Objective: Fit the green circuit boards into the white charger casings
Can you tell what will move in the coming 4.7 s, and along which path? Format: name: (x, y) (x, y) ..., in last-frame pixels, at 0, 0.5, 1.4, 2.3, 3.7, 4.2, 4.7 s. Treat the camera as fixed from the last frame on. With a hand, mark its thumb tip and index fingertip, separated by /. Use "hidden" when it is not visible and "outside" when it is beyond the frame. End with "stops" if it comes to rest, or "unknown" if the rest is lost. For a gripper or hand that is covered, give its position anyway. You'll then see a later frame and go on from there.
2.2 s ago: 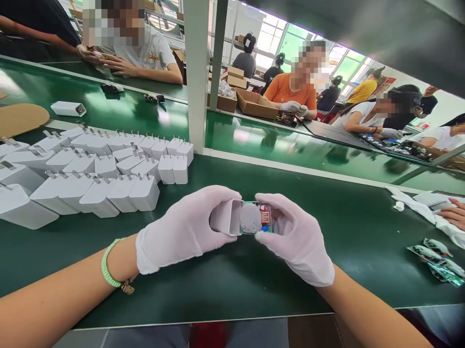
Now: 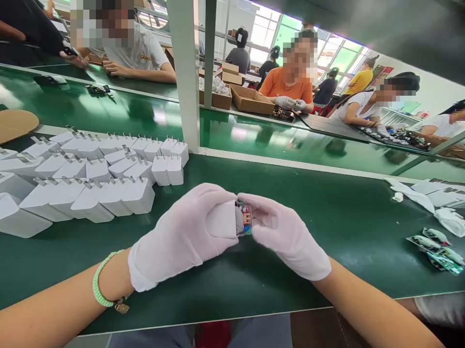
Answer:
white charger casing: (223, 220) (221, 223) (228, 233) (233, 168) (230, 131) stops
green circuit board: (243, 219) (253, 224) (239, 235) (213, 171) hidden (186, 133) (186, 133)
left hand: (235, 229)/(234, 205) (232, 236)/(235, 206) (234, 252)/(243, 212) (239, 171)/(242, 166) unknown
right hand: (246, 229)/(237, 199) (251, 243)/(253, 206) (249, 242)/(236, 199) (241, 210)/(237, 182) (246, 205)/(237, 192) (351, 191)/(357, 184) (384, 214)/(389, 212)

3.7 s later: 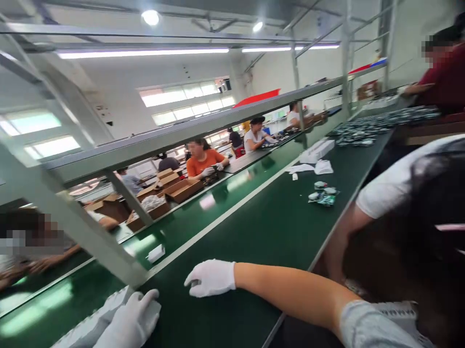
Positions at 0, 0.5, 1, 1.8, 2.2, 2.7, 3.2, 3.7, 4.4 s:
white charger casing: hidden hidden (183, 308) (174, 301) (177, 303) (180, 308) (184, 318) (186, 326) (197, 343)
green circuit board: hidden hidden hidden (202, 295) (203, 296) (182, 278) (183, 300) (179, 316) (182, 335)
right hand: (191, 297)/(186, 288) (258, 210)/(259, 202) (287, 204)/(289, 199) (205, 304)/(203, 294) (213, 299)/(197, 293) (185, 285)/(178, 271) (191, 308)/(175, 293) (171, 332)/(172, 300) (174, 342)/(162, 336)

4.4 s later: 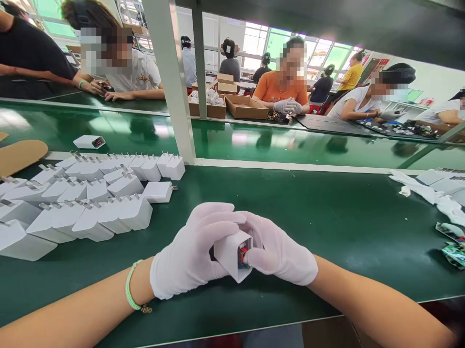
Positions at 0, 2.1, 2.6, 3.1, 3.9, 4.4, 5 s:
white charger casing: (232, 254) (95, 135) stops
green circuit board: (244, 254) hidden hidden hidden hidden (99, 131) (99, 131)
white charger casing: hidden hidden (219, 241) (199, 222) (201, 229) (202, 231) (199, 251)
green circuit board: hidden hidden (365, 203) (231, 206) (234, 231) (227, 232) (227, 247)

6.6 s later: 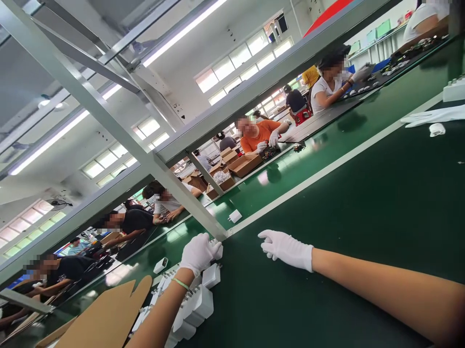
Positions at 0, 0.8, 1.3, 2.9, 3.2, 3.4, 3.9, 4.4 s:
white charger casing: hidden hidden hidden (248, 249) (252, 250) (258, 257) (258, 254) (261, 268)
green circuit board: hidden hidden hidden (279, 246) (278, 232) (275, 242) (277, 243) (265, 266)
right hand: (262, 246)/(257, 238) (264, 235)/(260, 227) (399, 159)/(413, 144) (281, 253)/(278, 244) (276, 241)/(269, 231) (275, 252)/(266, 235) (272, 257)/(267, 233) (263, 261)/(255, 245)

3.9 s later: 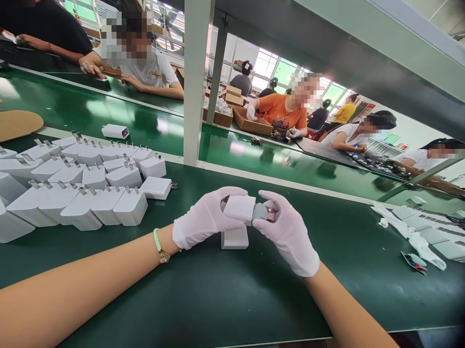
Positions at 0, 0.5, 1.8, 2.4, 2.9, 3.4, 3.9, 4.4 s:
white charger casing: (239, 210) (236, 224) (235, 229) (234, 230) (236, 235) (239, 243) (238, 236) (243, 253)
green circuit board: (264, 214) (243, 225) (254, 229) (264, 235) (260, 240) (263, 250) (248, 237) (256, 254)
left hand: (248, 225)/(245, 198) (249, 241)/(246, 219) (248, 236)/(246, 222) (247, 241)/(252, 213) (244, 241)/(254, 217) (248, 259)/(258, 224) (251, 255)/(257, 220) (247, 252)/(262, 243)
right hand: (250, 221)/(256, 197) (255, 224)/(249, 202) (263, 219)/(253, 210) (253, 263)/(259, 214) (244, 261)/(253, 219) (245, 273)/(255, 223) (260, 261)/(255, 196) (261, 250)/(241, 197)

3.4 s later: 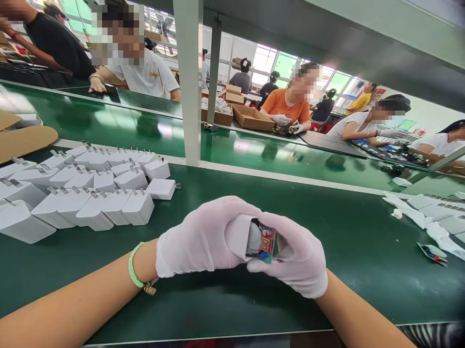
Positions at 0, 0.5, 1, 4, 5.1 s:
white charger casing: (240, 237) (240, 231) (247, 246) (151, 138) (151, 138)
green circuit board: (262, 242) (248, 230) (255, 246) hidden hidden
green circuit board: hidden hidden hidden (254, 201) (265, 221)
left hand: (249, 251)/(258, 218) (252, 248)/(256, 214) (248, 246)/(262, 236) unknown
right hand: (245, 265)/(253, 217) (259, 252)/(254, 191) (257, 241)/(240, 192) (247, 210)/(259, 200) (268, 232)/(258, 207)

